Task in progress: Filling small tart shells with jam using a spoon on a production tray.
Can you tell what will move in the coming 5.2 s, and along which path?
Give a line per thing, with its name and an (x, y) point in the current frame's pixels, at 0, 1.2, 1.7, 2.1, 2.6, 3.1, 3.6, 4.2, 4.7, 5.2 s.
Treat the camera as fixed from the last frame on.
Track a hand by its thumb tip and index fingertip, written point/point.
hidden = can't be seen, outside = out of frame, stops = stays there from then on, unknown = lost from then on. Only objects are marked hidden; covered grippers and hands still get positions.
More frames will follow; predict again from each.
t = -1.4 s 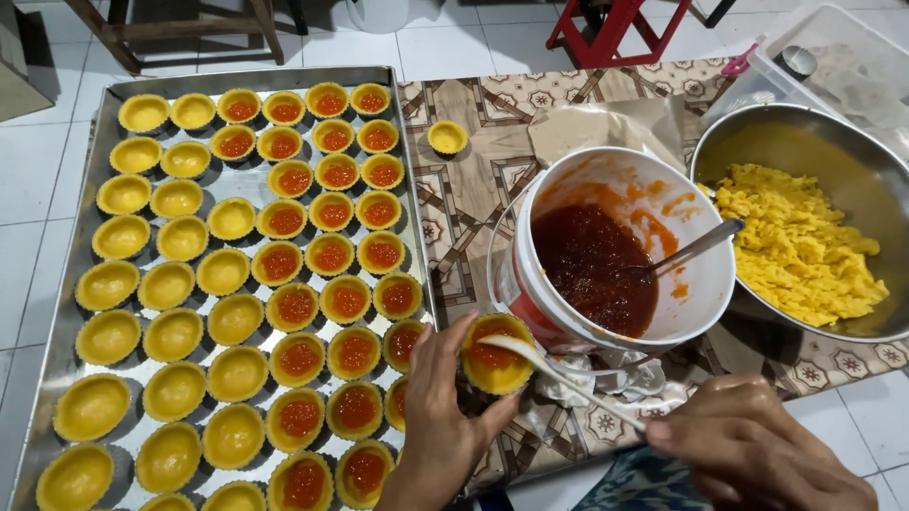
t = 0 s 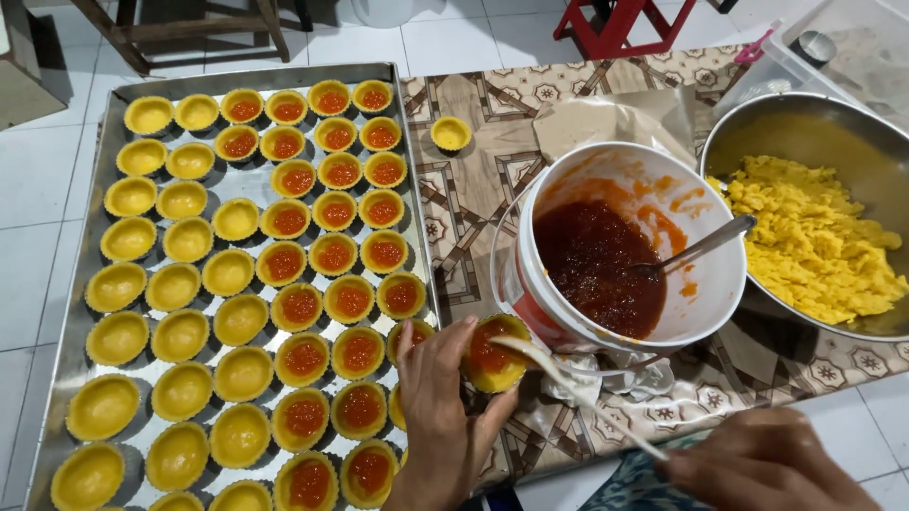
white plastic spoon: (579, 396) (621, 213) (576, 215) (583, 216) (624, 229) (638, 354) (576, 416) (623, 392) (651, 364) (737, 322)
yellow tart shell with jam: (496, 353) (470, 350) (462, 340) (469, 340) (476, 338) (502, 338) (504, 356) stops
left hand: (524, 388)/(465, 324) (499, 385)/(443, 316) (487, 374)/(437, 309) (495, 373)/(444, 307) (501, 373)/(448, 307) (534, 382)/(475, 307) (529, 404)/(481, 319) (539, 398)/(483, 318) (534, 389)/(476, 315) (527, 398)/(473, 319)
right hand: (694, 502)/(657, 451) (643, 211)/(630, 210) (592, 199)/(585, 226) (601, 193)/(583, 220) (692, 204)/(650, 221) (813, 442)/(776, 415) (666, 504)/(637, 482) (760, 476)/(720, 422) (810, 462)/(820, 459) (843, 388)/(812, 386)

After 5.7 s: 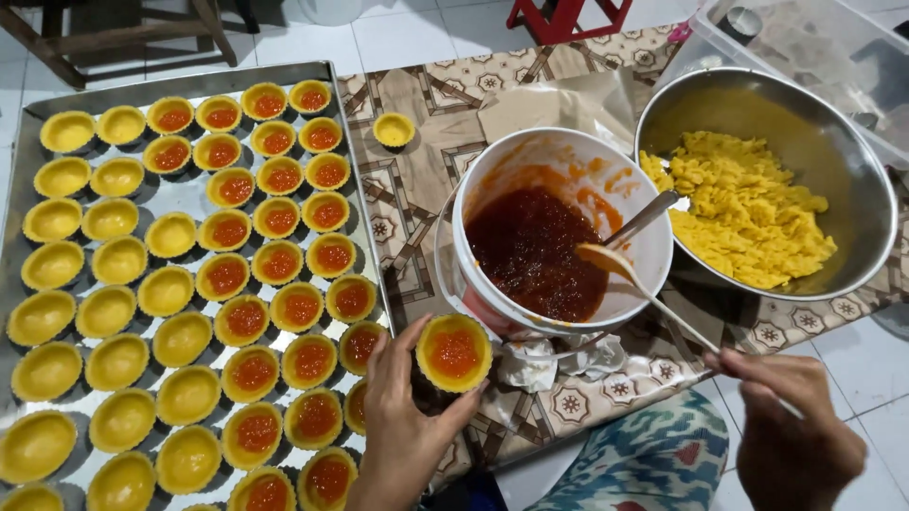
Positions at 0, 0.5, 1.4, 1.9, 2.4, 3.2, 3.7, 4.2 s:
white plastic spoon: (670, 314) (667, 315) (664, 315) (662, 314) (665, 314) (723, 326) (738, 325) (756, 321)
yellow tart shell with jam: (454, 352) (459, 351) (471, 351) (475, 351) stops
left hand: (483, 396)/(425, 321) (488, 395)/(432, 321) (497, 397)/(441, 319) (500, 397)/(445, 321) (503, 398)/(447, 320) (502, 391)/(448, 322) (504, 396)/(449, 323) (508, 390)/(452, 323)
right hand: (751, 379)/(737, 365) (761, 395)/(745, 372) (789, 471)/(784, 383) (789, 398)/(752, 384) (761, 400)/(753, 384) (843, 458)/(830, 414) (811, 485)/(781, 493) (814, 510)/(807, 419)

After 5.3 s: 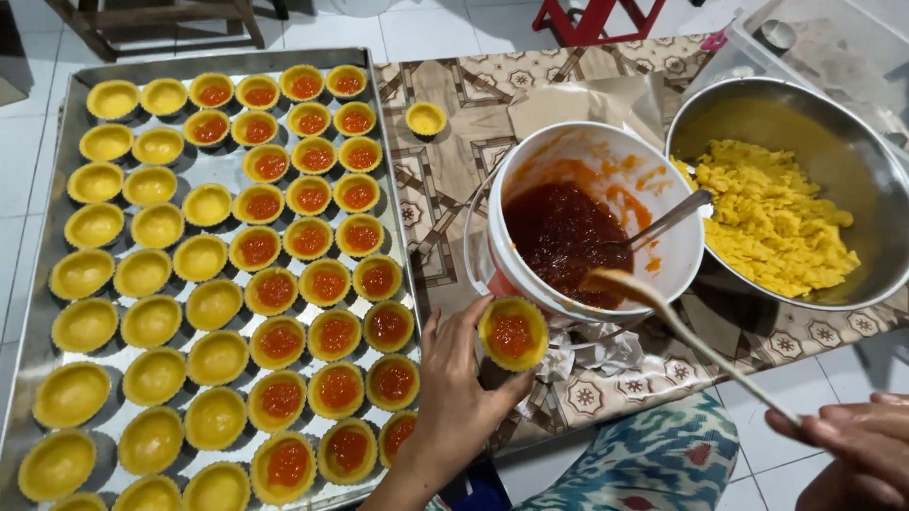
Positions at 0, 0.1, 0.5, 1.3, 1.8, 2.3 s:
white plastic spoon: (659, 352) (649, 354) (584, 382) (575, 385) (595, 391) (566, 394)

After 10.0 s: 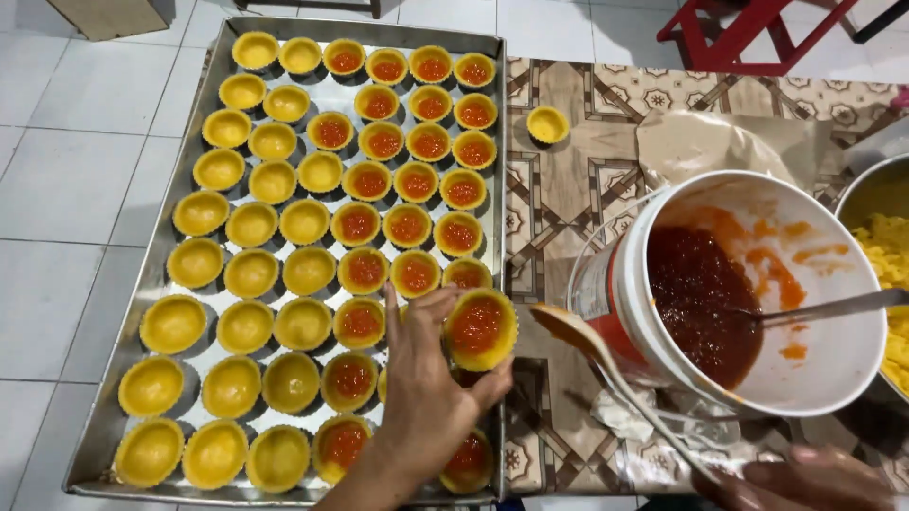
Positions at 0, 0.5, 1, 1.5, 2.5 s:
white plastic spoon: (625, 389) (572, 401) (559, 413) (590, 415) (602, 412)
yellow tart shell with jam: (480, 328) (486, 347) (495, 356) (496, 357) (512, 366)
left hand: (520, 376)/(451, 296) (520, 366)/(464, 328) (535, 379)/(470, 336) (541, 385)/(473, 339) (546, 382)/(489, 353)
right hand: (758, 507)/(714, 470) (651, 505)/(647, 485) (650, 504)/(636, 495) outside/(678, 495) (766, 490)/(724, 476)

